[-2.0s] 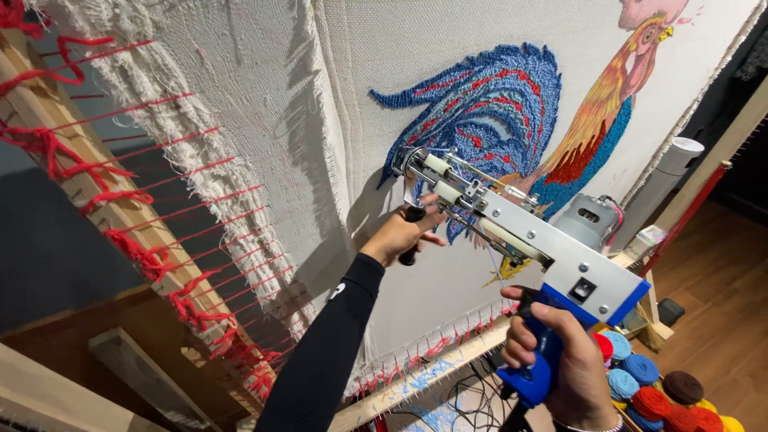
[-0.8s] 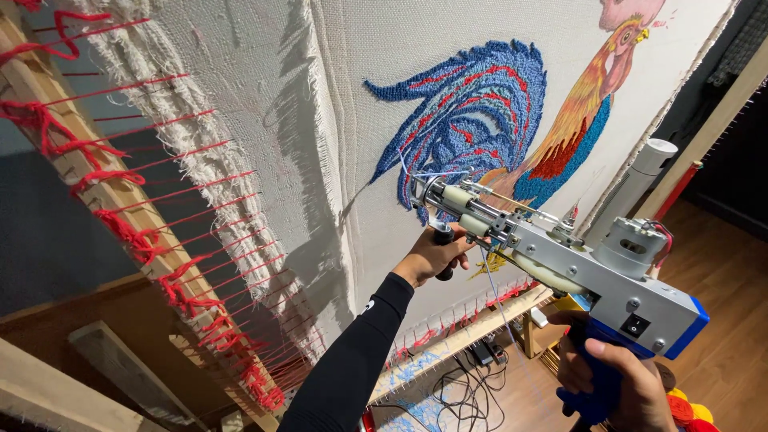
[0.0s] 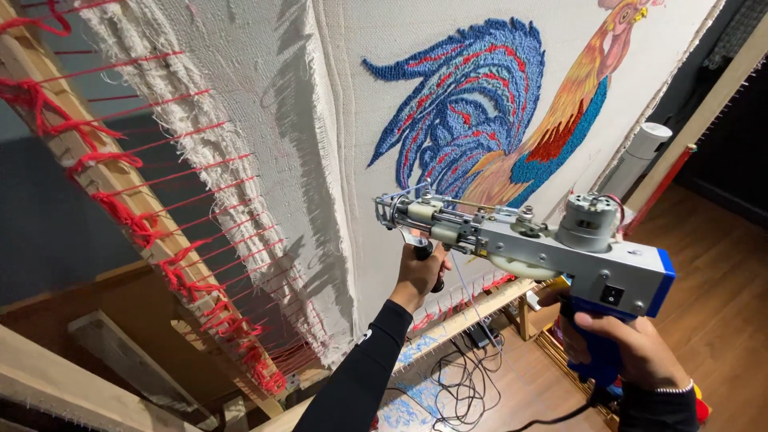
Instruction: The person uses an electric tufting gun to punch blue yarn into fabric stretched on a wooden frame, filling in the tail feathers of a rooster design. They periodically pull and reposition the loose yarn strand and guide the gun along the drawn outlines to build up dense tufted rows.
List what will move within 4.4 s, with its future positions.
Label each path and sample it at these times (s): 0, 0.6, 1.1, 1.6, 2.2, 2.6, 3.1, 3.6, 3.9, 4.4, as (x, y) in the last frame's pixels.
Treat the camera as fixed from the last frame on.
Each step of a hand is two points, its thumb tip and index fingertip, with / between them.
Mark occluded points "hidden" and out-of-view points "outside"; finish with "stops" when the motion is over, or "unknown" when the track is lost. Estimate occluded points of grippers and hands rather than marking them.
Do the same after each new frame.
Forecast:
silver and blue electric tufting gun: (540, 254) (452, 268) (351, 294) (350, 308) (403, 288) (380, 263) (420, 252) (427, 269) (436, 253) (497, 264)
light blue yarn strand: (469, 300) (402, 335) (359, 354) (358, 351) (367, 333) (442, 333) (440, 332) (479, 321) (507, 313) (468, 354)
left hand: (446, 244)/(447, 245) (375, 281)/(374, 283) (295, 311)/(293, 316) (294, 314)/(298, 309) (334, 299)/(336, 318) (323, 282)/(320, 295) (369, 277)/(365, 280) (370, 290)/(361, 290) (374, 282)/(365, 279) (425, 281)/(424, 279)
right hand: (585, 319)/(577, 320) (525, 198)/(496, 202) (387, 155)/(389, 150) (388, 157)/(392, 156) (374, 332)/(360, 310) (566, 396)/(568, 389) (720, 270)/(721, 257) unknown

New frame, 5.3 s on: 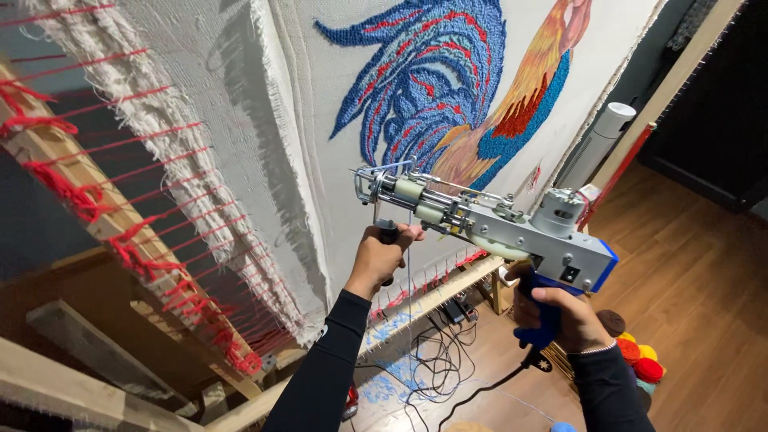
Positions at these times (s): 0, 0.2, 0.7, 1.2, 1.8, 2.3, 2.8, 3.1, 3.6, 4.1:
silver and blue electric tufting gun: (498, 230) (497, 222) (499, 205) (492, 202) (468, 196) (446, 196) (453, 191) (450, 188) (456, 186) (456, 190)
light blue yarn strand: (409, 306) (401, 288) (392, 269) (384, 267) (378, 262) (378, 250) (387, 243) stops
left hand: (416, 227)/(419, 237) (416, 215)/(417, 224) (410, 189)/(407, 198) (402, 187)/(403, 197) (386, 179)/(386, 187) (351, 175)/(338, 177) (354, 172)/(338, 180) (356, 169)/(347, 180) (361, 165)/(354, 179) (362, 164)/(356, 175)
right hand: (538, 292)/(519, 287) (535, 286)/(517, 278) (518, 269)/(499, 259) (510, 262)/(489, 254) (479, 255)/(467, 249) (445, 253)/(427, 251) (453, 250)/(435, 250) (452, 248)/(435, 250) (455, 244)/(438, 247) (453, 251)/(433, 247)

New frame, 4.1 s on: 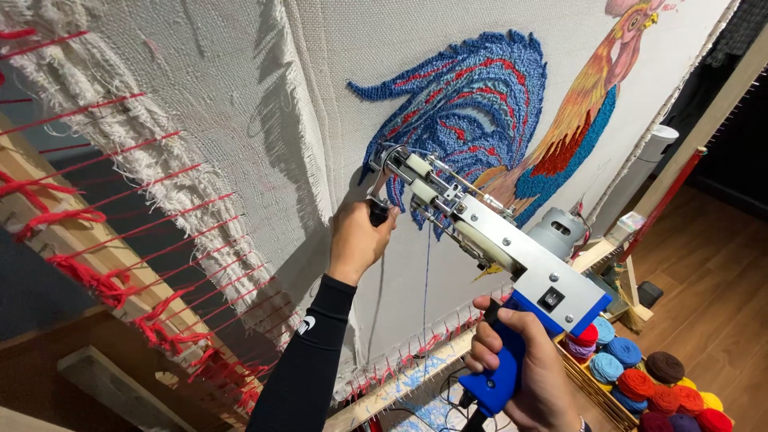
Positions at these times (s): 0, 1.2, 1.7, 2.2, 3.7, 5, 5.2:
silver and blue electric tufting gun: (502, 240) (508, 232) (514, 228) (517, 221) (579, 266) (535, 251) (507, 247)
light blue yarn strand: (426, 294) (414, 287) (441, 286) (428, 287) (463, 335) (431, 324) (422, 316)
left hand: (398, 208)/(391, 218) (404, 201)/(398, 213) (405, 199)/(392, 209) (405, 195)/(390, 204) (472, 245)/(479, 252) (441, 246)/(433, 251) (424, 224)/(418, 230)
right hand: (502, 312)/(477, 304) (509, 304)/(486, 300) (513, 300)/(493, 298) (517, 292)/(497, 291) (602, 351)/(589, 366) (552, 327)/(535, 324) (515, 321)/(491, 307)

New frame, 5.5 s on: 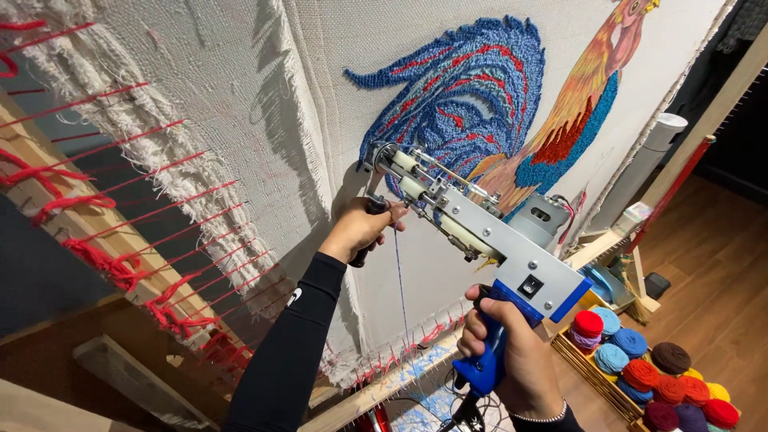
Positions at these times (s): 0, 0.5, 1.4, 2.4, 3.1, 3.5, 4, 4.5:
silver and blue electric tufting gun: (490, 235) (499, 231) (546, 235) (554, 249) (539, 239) (493, 233) (497, 225) (506, 221)
light blue yarn strand: (402, 294) (425, 291) (455, 298) (441, 313) (435, 310) (423, 293) (427, 283) (431, 279)
left hand: (404, 209)/(404, 214) (408, 200)/(406, 208) (451, 212)/(456, 200) (453, 238)/(455, 245) (443, 229)/(443, 235) (409, 207)/(408, 204) (404, 201)/(400, 202) (411, 197)/(409, 198)
right hand: (488, 302)/(468, 294) (498, 296)/(477, 290) (558, 314)/(545, 317) (572, 326)/(536, 313) (552, 311)/(517, 294) (493, 303)/(469, 286) (496, 292)/(476, 287) (506, 285)/(486, 281)

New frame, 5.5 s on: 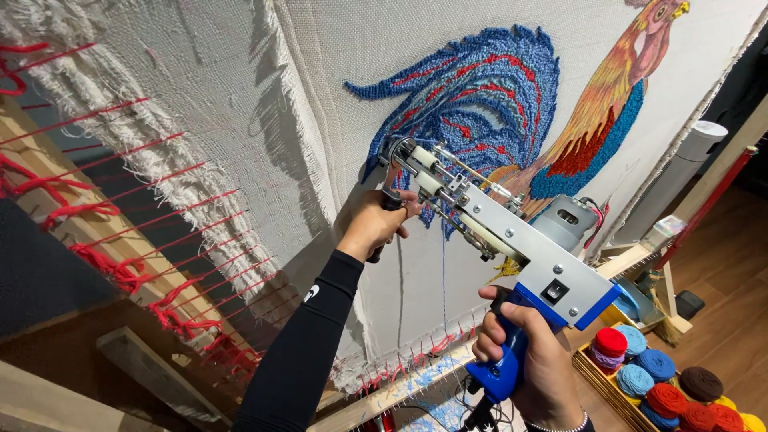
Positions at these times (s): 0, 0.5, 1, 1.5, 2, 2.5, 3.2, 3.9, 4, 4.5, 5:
silver and blue electric tufting gun: (514, 236) (524, 241) (611, 271) (649, 293) (605, 274) (588, 247) (575, 230) (581, 221) (579, 221) (588, 238) (590, 233)
light blue yarn strand: (444, 294) (455, 302) (484, 321) (526, 361) (495, 338) (477, 307) (457, 298) (457, 305) (460, 307) (471, 304) (471, 299)
left hand: (419, 206)/(416, 202) (433, 209)/(432, 195) (496, 231)/(493, 237) (532, 270)/(527, 257) (492, 260)/(484, 236) (470, 229)/(473, 216) (459, 224)/(463, 232) (462, 233)/(454, 236) (462, 227)/(461, 233) (481, 220)/(474, 204) (478, 219)/(480, 230)
right hand: (508, 305)/(485, 295) (527, 314)/(500, 301) (627, 357)/(619, 386) (679, 384)/(645, 374) (641, 363)/(606, 338) (613, 323)/(579, 298) (602, 302)/(569, 293) (607, 295)/(570, 278) (605, 295)/(573, 279) (618, 313)/(584, 292) (616, 306)/(586, 296)

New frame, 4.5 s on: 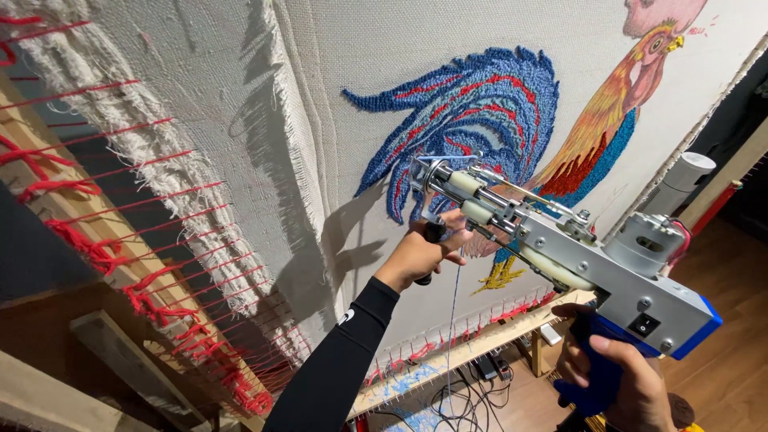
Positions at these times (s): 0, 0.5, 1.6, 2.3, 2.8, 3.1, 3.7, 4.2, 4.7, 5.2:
silver and blue electric tufting gun: (574, 260) (576, 255) (570, 248) (572, 251) (564, 245) (528, 235) (523, 230) (529, 225) (526, 227) (540, 237)
light blue yarn strand: (452, 318) (453, 313) (445, 313) (442, 310) (440, 307) (437, 298) (443, 290) (446, 291) (450, 293) (459, 308)
left hand: (468, 234)/(463, 216) (466, 233)/(467, 244) (463, 235)/(462, 231) (461, 236)/(463, 232) (454, 225)/(457, 224) (435, 208)/(437, 209) (425, 191)/(425, 195) (429, 187)/(429, 191) (432, 185)/(433, 189) (446, 201)/(446, 184)
right hand: (597, 338)/(565, 314) (596, 331)/(568, 318) (592, 326)/(574, 322) (592, 329)/(556, 312) (580, 324)/(565, 326) (530, 310)/(510, 295) (515, 298)/(492, 291) (521, 293)/(497, 287) (518, 298)/(505, 296) (542, 312)/(523, 314)

